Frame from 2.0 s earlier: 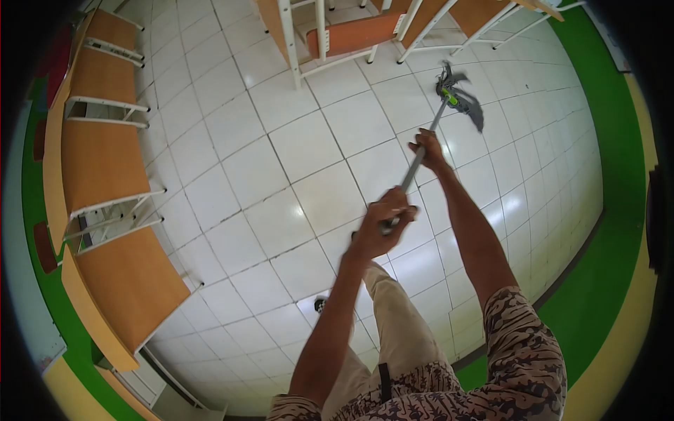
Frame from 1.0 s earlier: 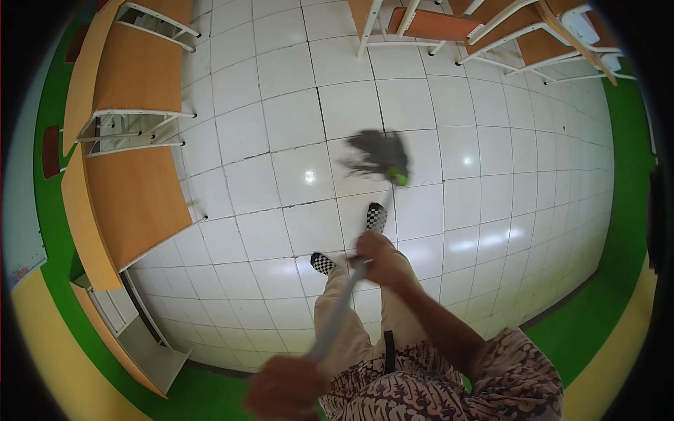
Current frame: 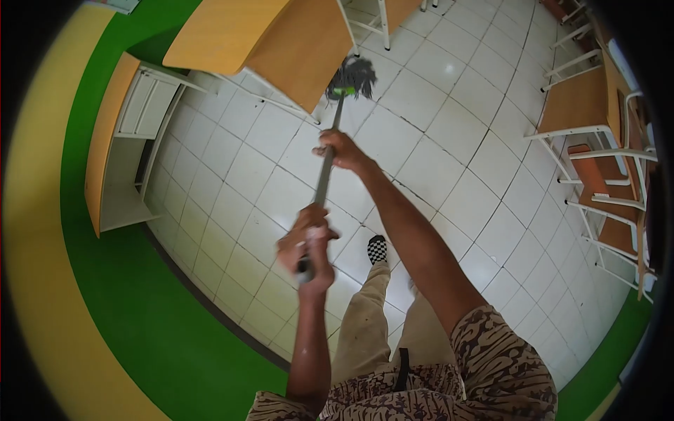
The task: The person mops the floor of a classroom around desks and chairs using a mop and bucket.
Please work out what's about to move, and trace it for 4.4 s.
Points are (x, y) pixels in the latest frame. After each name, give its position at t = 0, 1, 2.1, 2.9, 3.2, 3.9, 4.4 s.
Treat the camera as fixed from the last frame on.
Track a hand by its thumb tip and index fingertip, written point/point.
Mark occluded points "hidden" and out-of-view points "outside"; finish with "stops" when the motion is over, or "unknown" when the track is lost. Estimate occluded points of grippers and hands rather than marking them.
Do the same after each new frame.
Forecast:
grey string mop with green clamp: (335, 124) (305, 292) (315, 266) (143, 121) (129, 111) (133, 42) (162, 5)
left hand: (316, 223)/(328, 234) outside (227, 255)/(234, 259) (118, 175)/(120, 176) (84, 156)/(87, 161) (95, 62)/(97, 67) (125, 22)/(128, 24)
right hand: (313, 153)/(331, 149) (297, 291)/(304, 290) (347, 260)/(349, 263) (164, 141)/(166, 137) (148, 137)/(151, 134) (138, 62)/(138, 63) (157, 25)/(158, 25)

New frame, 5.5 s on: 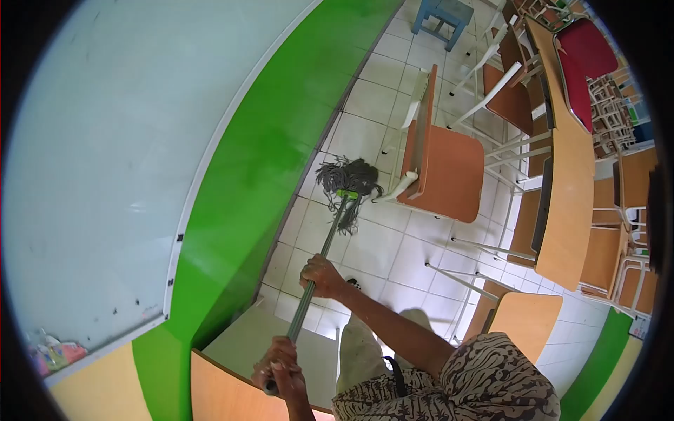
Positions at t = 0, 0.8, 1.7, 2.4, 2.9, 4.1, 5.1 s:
grey string mop with green clamp: (331, 236) (390, 50) (394, 48) (426, 68) (442, 52) (434, 28) (445, 46)
brown chair with white metal frame: (437, 171) (437, 169) (455, 182) (500, 190) stops
left hand: (278, 362)/(291, 369) (369, 72)/(369, 79) (381, 71)/(382, 72) (367, 78)/(365, 97) (416, 64)/(416, 70) (417, 26)/(416, 31) (388, 24)/(389, 27)
right hand: (303, 281)/(312, 282) (433, 145)/(425, 154) (447, 176)/(439, 189) (506, 180)/(491, 185) (524, 184)/(516, 183) (414, 41)/(420, 43) (430, 54)/(432, 55)

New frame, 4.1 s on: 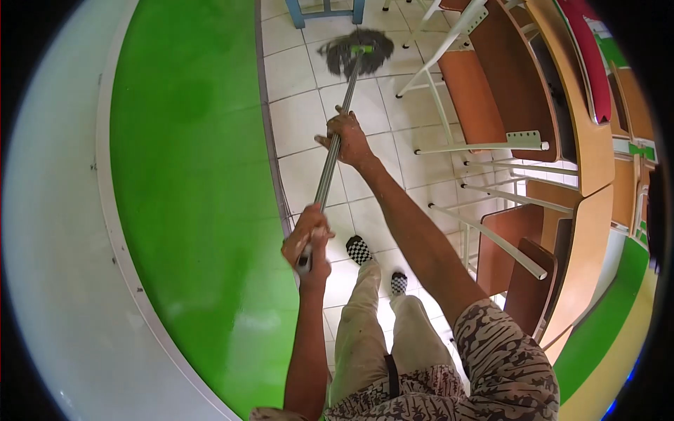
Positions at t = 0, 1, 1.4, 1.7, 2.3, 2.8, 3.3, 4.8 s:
grey string mop with green clamp: (344, 111) (387, 146) (394, 156) (354, 178) (483, 232) (439, 380) (431, 404) outside
left hand: (321, 227)/(326, 227) (271, 239)/(277, 246) (334, 216)/(341, 223) (154, 345)/(182, 349) (388, 377)/(391, 358) outside outside outside
right hand: (321, 139)/(332, 134) (362, 155)/(368, 165) (387, 146)/(390, 153) (292, 214)/(301, 223) (431, 216)/(435, 229) (378, 368)/(384, 370) (392, 375)/(396, 379) (396, 410)/(400, 411)

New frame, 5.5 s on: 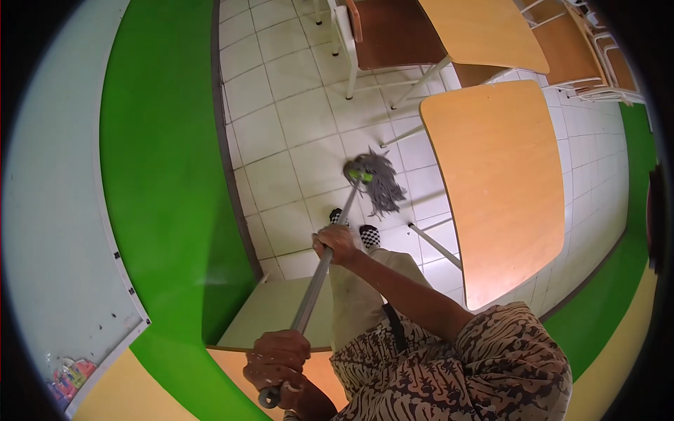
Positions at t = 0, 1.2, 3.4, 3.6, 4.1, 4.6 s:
grey string mop with green clamp: (341, 219) (411, 271) hidden (532, 315) (545, 298) (423, 389)
left hand: (299, 376)/(296, 377) (371, 360)/(372, 361) unknown
right hand: (317, 241)/(320, 242) (395, 268)/(401, 272) unknown

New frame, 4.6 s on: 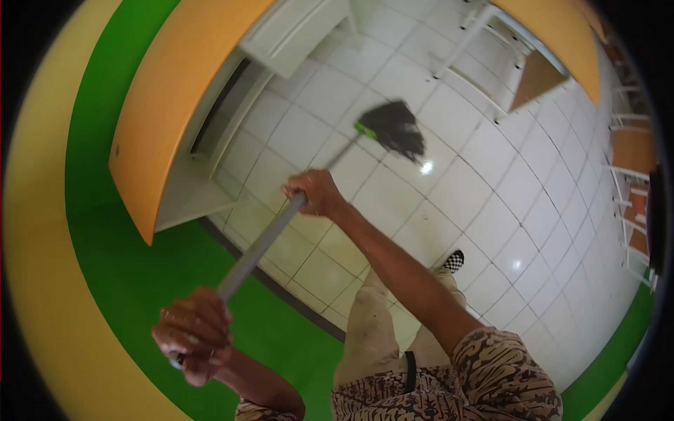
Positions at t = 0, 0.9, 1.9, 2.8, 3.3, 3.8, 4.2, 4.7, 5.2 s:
grey string mop with green clamp: (321, 177) (386, 334) (260, 309) (497, 367) (479, 353) (515, 364) (424, 354) (502, 354) (555, 355)
left hand: (203, 363)/(220, 363) outside outside (469, 393)/(465, 395) outside (499, 392)/(497, 393) outside outside (541, 398)/(535, 398)
right hand: (293, 188)/(308, 191) (356, 324)/(370, 322) (249, 303)/(258, 297) (480, 348)/(485, 350) (425, 336)/(432, 335) (504, 344)/(503, 350) (368, 337)/(377, 336) (447, 331)/(453, 333) (538, 335)/(536, 340)

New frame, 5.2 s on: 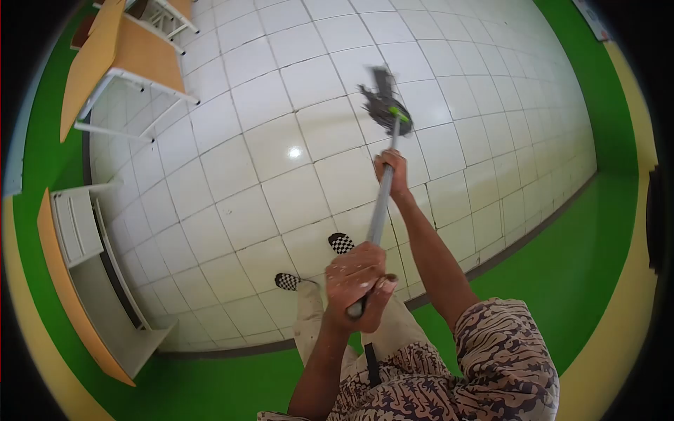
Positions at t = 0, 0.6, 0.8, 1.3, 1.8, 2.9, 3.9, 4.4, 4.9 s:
grey string mop with green clamp: (393, 149) (268, 295) (222, 329) (420, 277) (373, 318) (176, 408) (143, 368) outside (158, 403)
left hand: (380, 271)/(372, 282) outside outside (393, 391)/(393, 392) (331, 395)/(335, 389) outside (157, 376)/(157, 377) outside (165, 414)/(166, 410)
right hand: (376, 159)/(382, 165) (246, 315)/(249, 312) (225, 342)/(225, 338) (401, 286)/(403, 280) (382, 282)/(383, 282) (204, 394)/(204, 392) (159, 368)/(157, 367) outside (172, 400)/(171, 399)

